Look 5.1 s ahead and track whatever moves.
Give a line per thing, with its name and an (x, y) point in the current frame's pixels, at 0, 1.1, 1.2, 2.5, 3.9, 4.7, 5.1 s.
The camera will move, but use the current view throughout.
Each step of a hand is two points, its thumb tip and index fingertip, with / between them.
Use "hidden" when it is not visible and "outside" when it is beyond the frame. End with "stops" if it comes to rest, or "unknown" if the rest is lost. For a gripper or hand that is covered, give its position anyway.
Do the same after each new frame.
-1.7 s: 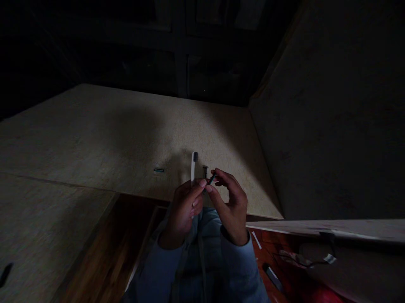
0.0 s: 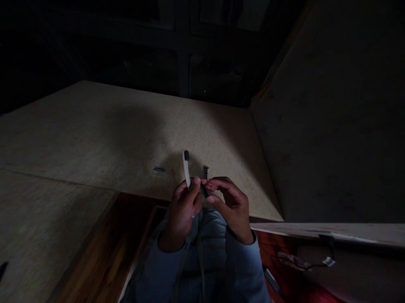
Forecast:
white toothbrush: (187, 173) (195, 185) (195, 186) (212, 190) (229, 207) (222, 199) (226, 204)
razor blade cartridge: (204, 191) (225, 189) (227, 188) (229, 187) (234, 191) (228, 186) (230, 186)
left hand: (200, 178)/(204, 185) (194, 180)/(210, 191) (195, 182)/(210, 195) (206, 198)/(215, 208) (221, 214)/(217, 228) (215, 207)/(212, 222) (221, 210)/(216, 224)
right hand: (207, 198)/(209, 183) (223, 200)/(223, 180) (225, 198)/(224, 180) (229, 197)/(228, 179) (248, 200)/(223, 188) (242, 194)/(222, 184) (242, 196)/(221, 183)

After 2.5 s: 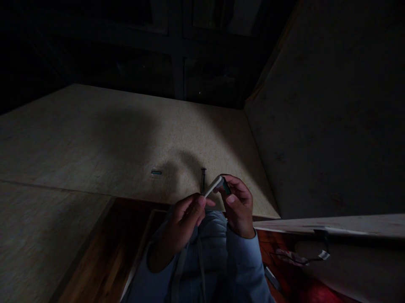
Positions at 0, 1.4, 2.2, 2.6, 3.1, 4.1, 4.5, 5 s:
white toothbrush: (209, 191) (226, 207) (220, 200) (224, 204) (215, 197) (209, 194) (206, 192) (212, 197)
left hand: (204, 199)/(213, 208) (219, 214)/(216, 228) (213, 207)/(210, 223) (219, 211)/(215, 225) (210, 206)/(209, 217) (203, 201)/(207, 210) (202, 200)/(203, 213) (206, 207)/(205, 220)
right hand: (226, 197)/(224, 179) (244, 199)/(220, 188) (238, 194)/(219, 185) (238, 195)/(218, 184) (234, 195)/(216, 183) (229, 200)/(215, 184) stops

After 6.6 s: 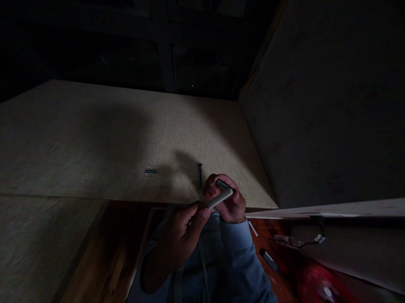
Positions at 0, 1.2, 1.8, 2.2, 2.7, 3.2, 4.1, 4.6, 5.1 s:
white toothbrush: (216, 201) hidden (203, 180) (203, 181) (204, 182) (224, 196) (245, 183) (255, 180) (255, 178)
razor blade cartridge: (223, 185) (249, 173) (265, 187) hidden hidden hidden (265, 181) stops
right hand: (235, 194)/(215, 180) (249, 180)/(248, 172) (261, 188)/(270, 181) (258, 185)/(259, 181) (264, 188)/(259, 182) (262, 186)/(261, 181) (255, 185)/(248, 183) (252, 182)/(251, 189) (253, 182)/(253, 180)

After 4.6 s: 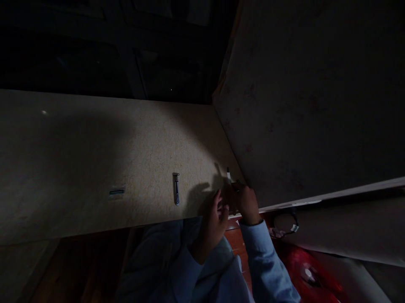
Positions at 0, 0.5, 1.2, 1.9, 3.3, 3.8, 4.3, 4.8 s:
razor blade cartridge: (116, 192) (116, 192) (116, 192) (118, 201) (225, 194) (229, 191) (194, 196) (163, 195)
clear plastic cartridge case: (117, 191) (117, 191) (117, 191) (121, 198) (223, 185) (225, 182) stops
left hand: (226, 206)/(220, 191) (186, 197)/(187, 191) (117, 199)/(103, 183) (127, 205)/(115, 188) (223, 192)/(223, 174) (219, 188)/(220, 173) (192, 198)/(196, 188) (155, 201)/(157, 195)
right hand: (228, 187)/(228, 195) (230, 187)/(230, 185) (210, 190)/(212, 186) (140, 206)/(137, 199) (227, 197)/(225, 196) (233, 195)/(230, 195) (196, 201)/(194, 198) (165, 201)/(166, 193)

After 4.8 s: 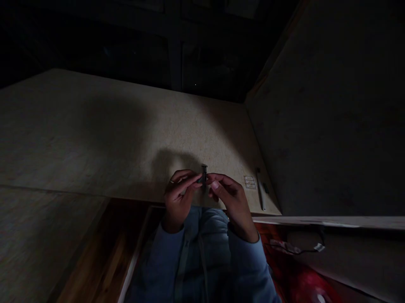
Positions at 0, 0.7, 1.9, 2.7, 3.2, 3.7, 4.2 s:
razor blade cartridge: (206, 179) (217, 178) (248, 176) (242, 178) (240, 183) stops
razor handle: (204, 177) (204, 177) (194, 182) (206, 187) (217, 197) (227, 193) (228, 192)
left hand: (197, 183)/(203, 177) (204, 182)/(200, 168) (205, 179)/(200, 175) (213, 176)/(215, 179) (226, 183)/(228, 194) (231, 189)/(228, 200) (232, 190)/(229, 200)
right hand: (210, 184)/(206, 178) (221, 182)/(215, 175) (255, 180)/(242, 174) (248, 182)/(237, 175) (247, 191)/(234, 179) (250, 194)/(236, 180) (250, 195)/(236, 180)

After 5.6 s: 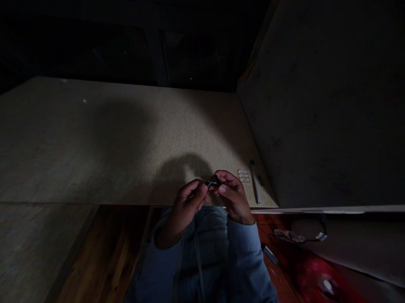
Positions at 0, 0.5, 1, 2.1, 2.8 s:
razor blade cartridge: (216, 180) (221, 182) (223, 182) (230, 167) (230, 165)
razor handle: (209, 187) (213, 189) (215, 188) (231, 183) (232, 181)
left hand: (210, 185)/(208, 195) (213, 185)/(215, 196) (215, 185)/(215, 196) (233, 175)/(233, 177) (231, 173)/(231, 172)
right hand: (217, 188)/(215, 178) (224, 190)/(220, 178) (224, 190)/(222, 178) (276, 184)/(269, 181) (258, 185)/(253, 184)

